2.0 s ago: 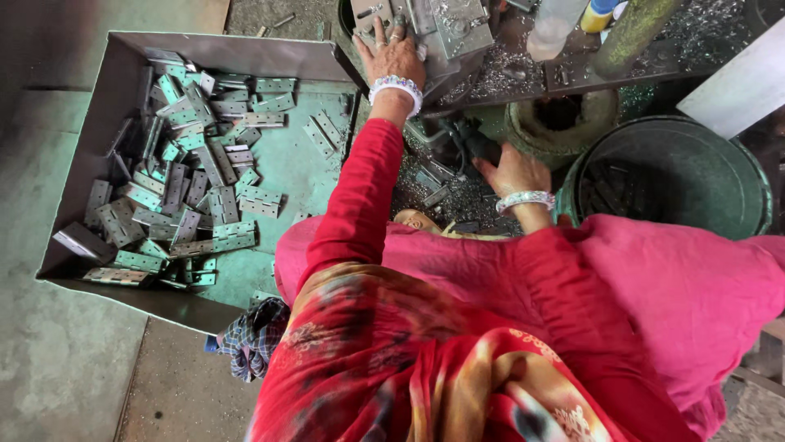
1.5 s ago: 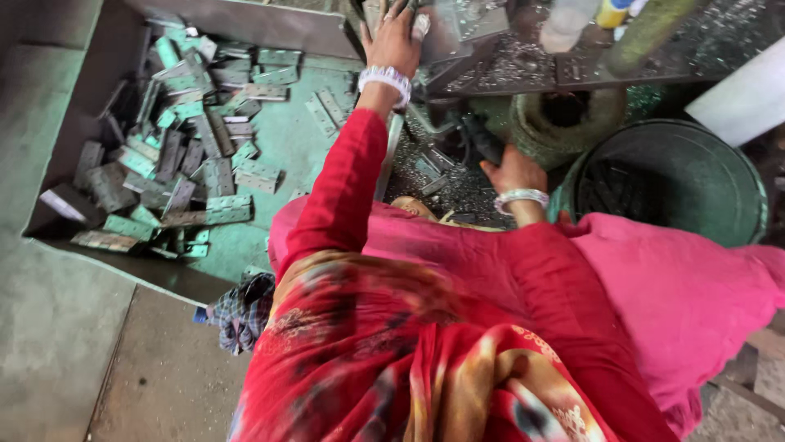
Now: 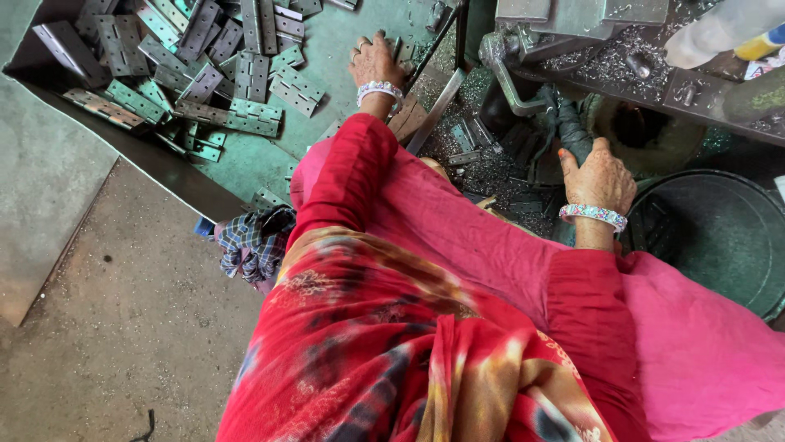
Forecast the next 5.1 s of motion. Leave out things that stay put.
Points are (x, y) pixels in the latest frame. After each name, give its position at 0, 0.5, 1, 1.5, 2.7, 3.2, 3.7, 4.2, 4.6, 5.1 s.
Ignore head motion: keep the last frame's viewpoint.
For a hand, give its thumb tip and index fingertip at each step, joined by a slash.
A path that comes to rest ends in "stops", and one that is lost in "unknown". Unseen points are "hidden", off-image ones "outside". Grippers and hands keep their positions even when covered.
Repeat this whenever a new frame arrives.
steel hinge: (401, 55) (398, 54) hidden hidden (581, 5) outside outside outside outside hidden
left hand: (407, 67)/(379, 34) (411, 60)/(380, 25) (389, 50)/(380, 36) (382, 46)/(364, 45) (568, 40)/(554, 21) (563, 23)/(558, 7) (561, 35)/(556, 16) (567, 33)/(559, 11) (565, 18)/outside outside
right hand: (562, 153)/(596, 153) (563, 152)/(598, 151) (562, 153)/(595, 152) (563, 152)/(597, 152) (562, 158)/(589, 158) (561, 160)/(593, 161) (560, 161)/(590, 162) (558, 160)/(585, 166) stops

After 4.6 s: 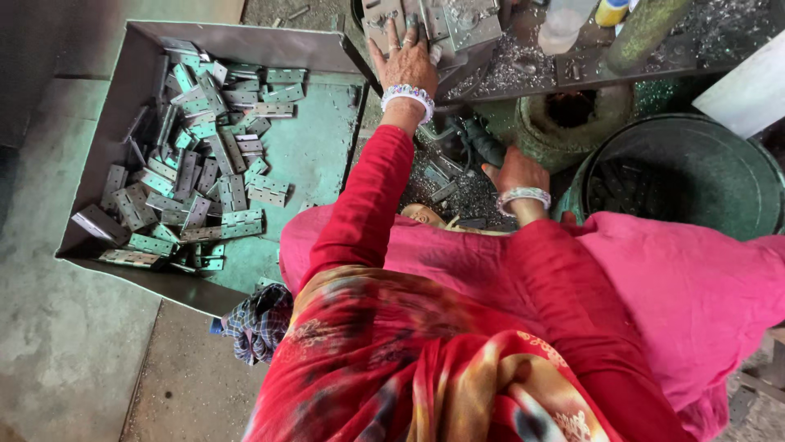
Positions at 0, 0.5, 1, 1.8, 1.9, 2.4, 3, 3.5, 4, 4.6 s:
cloth-wrapped lever handle: (483, 142) (482, 136) (483, 130) (488, 130) (490, 128) (488, 125) (483, 127) stops
steel hinge: (413, 21) hidden hidden (427, 24) (427, 43) (422, 20) outside (441, 38) (424, 26) (422, 31)
left hand: (429, 51)/(420, 34) (425, 31)/(415, 10) (425, 26)/(418, 11) (440, 51)/(424, 27) (444, 63)/(425, 36) (442, 58)/(422, 26) (441, 26)/(441, 5) (457, 63)/(440, 50) (444, 53)/(429, 49) (432, 66)/(427, 49)
right hand: (482, 163)/(509, 157) (482, 162)/(507, 157) (483, 158)/(509, 150) (487, 154)/(513, 144) (489, 152)/(515, 140) (483, 151)/(509, 140) (482, 149)/(508, 138) (485, 152)/(508, 144) (484, 157)/(509, 149) (483, 154)/(513, 148)

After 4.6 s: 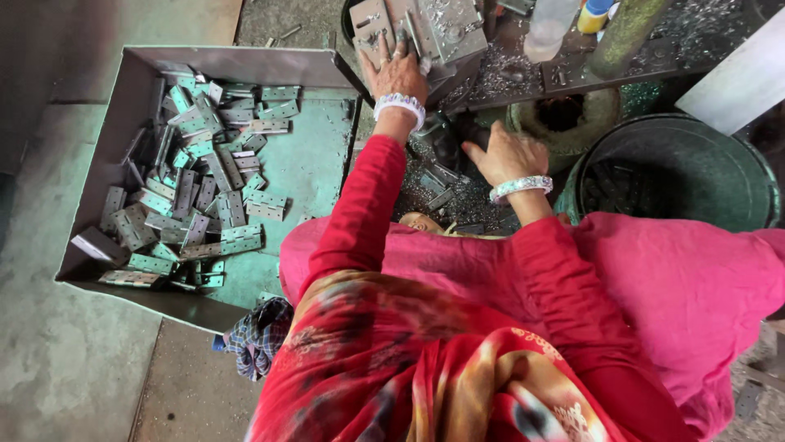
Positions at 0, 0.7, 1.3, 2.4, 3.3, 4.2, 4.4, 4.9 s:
cloth-wrapped lever handle: (472, 131) (475, 142) (476, 148) (473, 139) (465, 145) (472, 139) stops
steel hinge: (406, 37) (401, 29) (402, 38) (392, 18) hidden hidden hidden hidden
left hand: (417, 70)/(412, 54) (415, 64)/(407, 44) (414, 66)/(410, 44) (408, 47)/(400, 31) (302, 139)/(287, 124) (243, 180)/(197, 195) (242, 188)/(204, 202) (310, 132)/(297, 125)
right hand: (472, 153)/(501, 146) (472, 166)/(498, 161) (474, 167)/(500, 163) (472, 160)/(498, 154) (469, 164)/(494, 156) (471, 163)/(499, 151) stops

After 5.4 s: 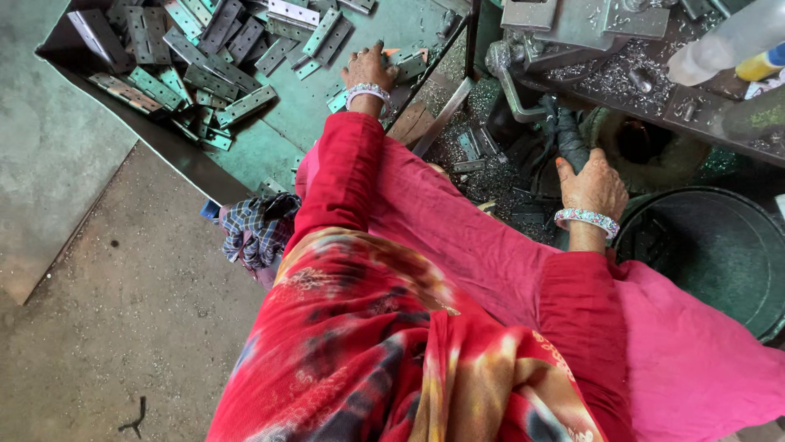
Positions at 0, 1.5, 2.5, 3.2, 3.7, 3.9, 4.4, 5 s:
cloth-wrapped lever handle: (569, 138) (580, 141) (576, 151) (579, 139) (575, 152) (569, 155) (569, 160) (612, 155)
steel hinge: hidden (387, 52) (570, 25) (566, 2) outside outside outside (585, 29)
left hand: (395, 74)/(380, 48) (397, 57)/(390, 49) (590, 65)/(566, 48) (582, 41)/(568, 25) (568, 35)/(562, 17) (581, 14)/outside (579, 12)/outside (584, 77)/(599, 29)
right hand: (557, 163)/(591, 161) (570, 166)/(597, 168) (564, 170)/(596, 170) (568, 166)/(596, 171) (563, 170)/(591, 175) (556, 177)/(585, 180) (559, 176)/(584, 180) (600, 169)/(623, 161)

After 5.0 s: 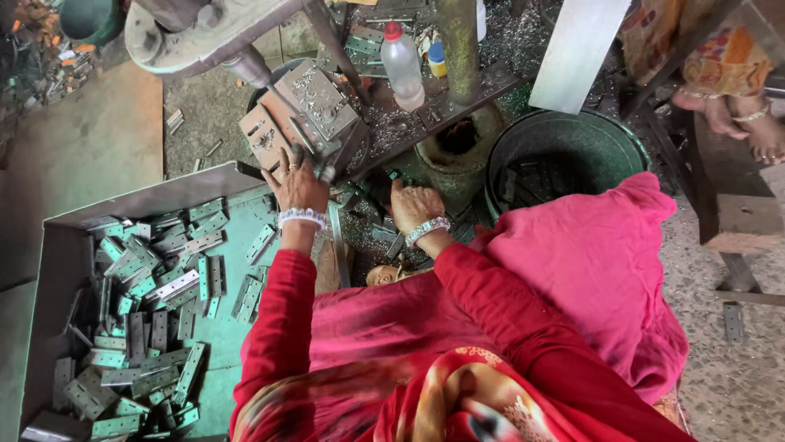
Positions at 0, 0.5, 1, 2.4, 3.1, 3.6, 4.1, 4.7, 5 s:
cloth-wrapped lever handle: (392, 187) (383, 189) (371, 193) (369, 202) (377, 207) (374, 202) (372, 197) stops
steel hinge: (298, 152) (290, 150) (290, 136) (271, 142) (280, 143) (269, 136) hidden hidden hidden
left hand: (326, 171)/(306, 145) (308, 173)/(295, 149) (304, 142)/(291, 129) (292, 161)/(285, 149) (300, 164)/(293, 155) (290, 153)/(280, 142) (284, 136)/(271, 122) (243, 274)/(221, 277) (252, 245)/(231, 236)
right hand: (395, 200)/(403, 183) (383, 209)/(398, 192) (379, 210)/(396, 194) (377, 221)/(396, 206) (379, 222)/(395, 203) (379, 220)/(398, 203) (383, 217)/(402, 204) (372, 215)/(390, 199) (374, 212)/(392, 195)

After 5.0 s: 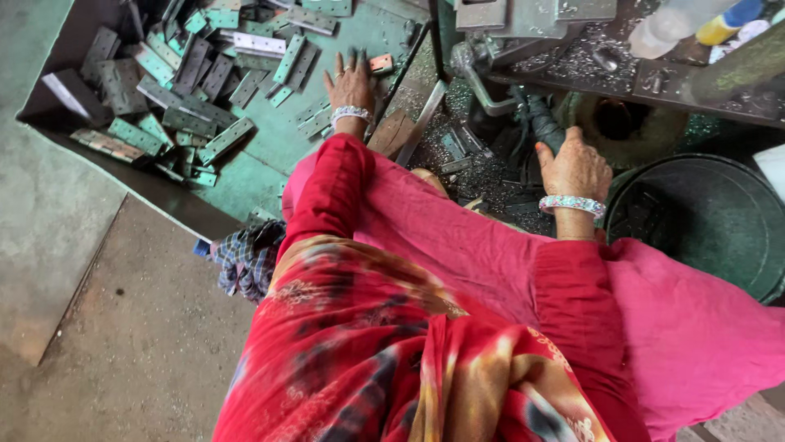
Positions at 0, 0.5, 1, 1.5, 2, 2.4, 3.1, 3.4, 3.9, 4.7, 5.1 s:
shiny steel hinge: (374, 66) (373, 76) (350, 78) (467, 4) (512, 8) outside outside outside outside outside outside
left hand: (373, 80)/(360, 54) (370, 91)/(356, 83) (352, 84)/(343, 76) (443, 53)/(454, 31) (537, 39)/(508, 32) (531, 1)/outside (533, 14)/outside (527, 25)/(512, 10) (511, 27)/(504, 9) outside (506, 14)/outside
right hand: (538, 146)/(569, 142) (540, 145)/(568, 142) (540, 146)/(567, 142) (535, 147)/(563, 143) (534, 149)/(563, 144) (536, 148)/(565, 144) (529, 157)/(558, 155) stops

